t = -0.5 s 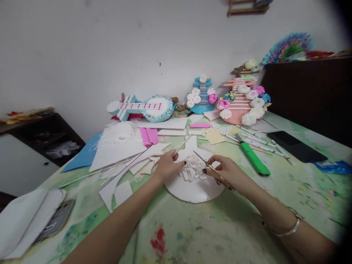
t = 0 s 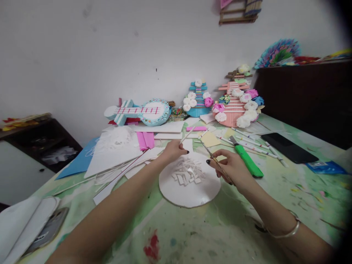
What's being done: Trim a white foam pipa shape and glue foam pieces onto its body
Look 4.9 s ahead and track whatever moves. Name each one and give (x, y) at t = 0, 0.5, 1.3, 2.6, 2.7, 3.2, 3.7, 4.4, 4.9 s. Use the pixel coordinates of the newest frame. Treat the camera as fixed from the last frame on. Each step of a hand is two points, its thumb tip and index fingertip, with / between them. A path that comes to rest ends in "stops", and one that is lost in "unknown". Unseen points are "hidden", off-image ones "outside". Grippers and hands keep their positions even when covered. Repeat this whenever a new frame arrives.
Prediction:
gold-handled scissors: (216, 163) (222, 162) (221, 163) (221, 164) (221, 164) (220, 162) (210, 181) (208, 188) (209, 188)
thin white foam strip: (188, 134) (194, 138) (188, 135) (190, 139) (190, 139) (187, 137) (188, 163) (181, 170) (180, 170)
left hand: (186, 153)/(180, 150) (190, 157)/(187, 150) (189, 152)/(181, 149) (186, 160)/(180, 152) (186, 161)/(180, 153) (189, 150)/(181, 153) (179, 166)/(170, 180) (175, 175)/(171, 184) (176, 173)/(169, 177)
right hand: (207, 161)/(211, 160) (212, 158)/(215, 157) (212, 160)/(214, 158) (212, 160)/(214, 159) (211, 160)/(214, 159) (211, 160)/(214, 162) (196, 174)/(202, 188) (194, 179)/(203, 195) (196, 172)/(203, 193)

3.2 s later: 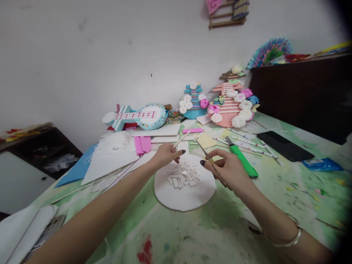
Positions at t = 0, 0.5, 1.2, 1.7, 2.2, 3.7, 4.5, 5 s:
gold-handled scissors: (212, 164) (202, 183) (200, 190) (201, 190) (199, 189) (198, 187) (197, 189) (196, 193)
thin white foam strip: (181, 140) (181, 166) (175, 173) (174, 173) (178, 176) (180, 173) (178, 173) hidden
left hand: (183, 153)/(175, 156) (172, 169)/(163, 184) (169, 179)/(166, 188) (170, 176)/(164, 180) (172, 181)/(167, 185) (180, 175)/(180, 182) (181, 173)/(179, 175) (181, 175)/(178, 178)
right hand: (203, 162)/(207, 163) (188, 176)/(195, 191) (186, 182)/(196, 197) (188, 175)/(195, 195) (188, 175)/(196, 196) (183, 180)/(195, 193) (183, 182)/(191, 197) (182, 188)/(189, 200)

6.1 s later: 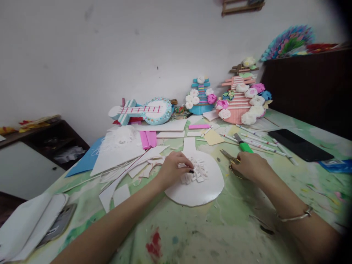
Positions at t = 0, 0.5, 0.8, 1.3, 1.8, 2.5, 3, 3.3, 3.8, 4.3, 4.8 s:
left hand: (191, 168)/(194, 169) (195, 162)/(201, 164) (194, 165)/(198, 167) (195, 180)/(196, 171) (195, 176)/(196, 170) (170, 149)/(175, 148) (189, 149)/(193, 150) (199, 155)/(204, 158) (195, 156)/(201, 157) (193, 158)/(200, 161) (187, 152)/(197, 155)

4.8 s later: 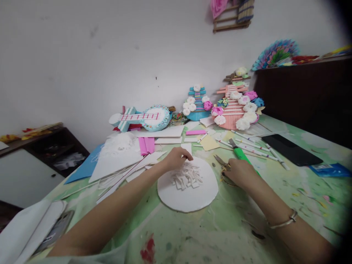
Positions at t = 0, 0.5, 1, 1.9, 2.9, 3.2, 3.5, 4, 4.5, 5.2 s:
pile of small white foam pieces: (186, 176) (186, 176) (186, 176) (186, 176) (186, 176) (186, 176) (186, 176) (194, 180) (196, 182) (188, 177)
left hand: (183, 158)/(192, 160) (163, 173)/(167, 171) (170, 181)/(168, 178) (175, 179)/(182, 179) (173, 172)/(177, 173) (174, 174)/(177, 174) (173, 169)/(175, 170) (199, 171)/(200, 176) (195, 176)/(199, 179) (116, 190)/(124, 187)
right hand: (226, 170)/(229, 170) (225, 168)/(227, 169) (226, 168)/(227, 167) (224, 168)/(226, 167) (224, 168)/(226, 168) (225, 169)/(226, 167) (224, 169)/(225, 167) (224, 168)/(226, 168) (224, 167)/(226, 167) (206, 175)/(208, 178)

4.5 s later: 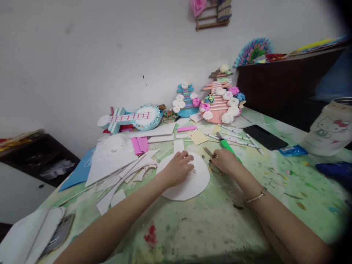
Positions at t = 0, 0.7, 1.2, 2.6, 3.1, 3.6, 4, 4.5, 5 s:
pile of small white foam pieces: (189, 173) (181, 170) stops
left hand: (187, 168)/(191, 171) (116, 189)/(123, 185) (132, 186)/(131, 185) (139, 175)/(142, 175) (173, 158)/(178, 157) (175, 162)/(178, 158) (179, 163)/(181, 159) (178, 161)/(180, 156) (180, 156)/(179, 151)
right hand: (213, 158)/(215, 158) (197, 166)/(199, 169) (205, 153)/(207, 157) (205, 154)/(207, 159) (206, 154)/(207, 159) (206, 156)/(206, 160) (206, 156)/(205, 160) (206, 156)/(206, 160) (195, 162)/(190, 162)

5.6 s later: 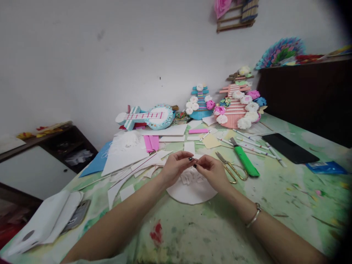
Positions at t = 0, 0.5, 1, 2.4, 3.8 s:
gold-handled scissors: (227, 164) (227, 164) (227, 164) (221, 165) (220, 165)
left hand: (193, 159)/(192, 156) (156, 159)/(155, 156) (154, 159)/(153, 156) (151, 159)/(151, 156) (145, 183)/(141, 177)
right hand: (197, 163)/(199, 165) (208, 163)/(204, 161) (206, 164)/(203, 163) (219, 159)/(216, 158) (220, 164)/(220, 167)

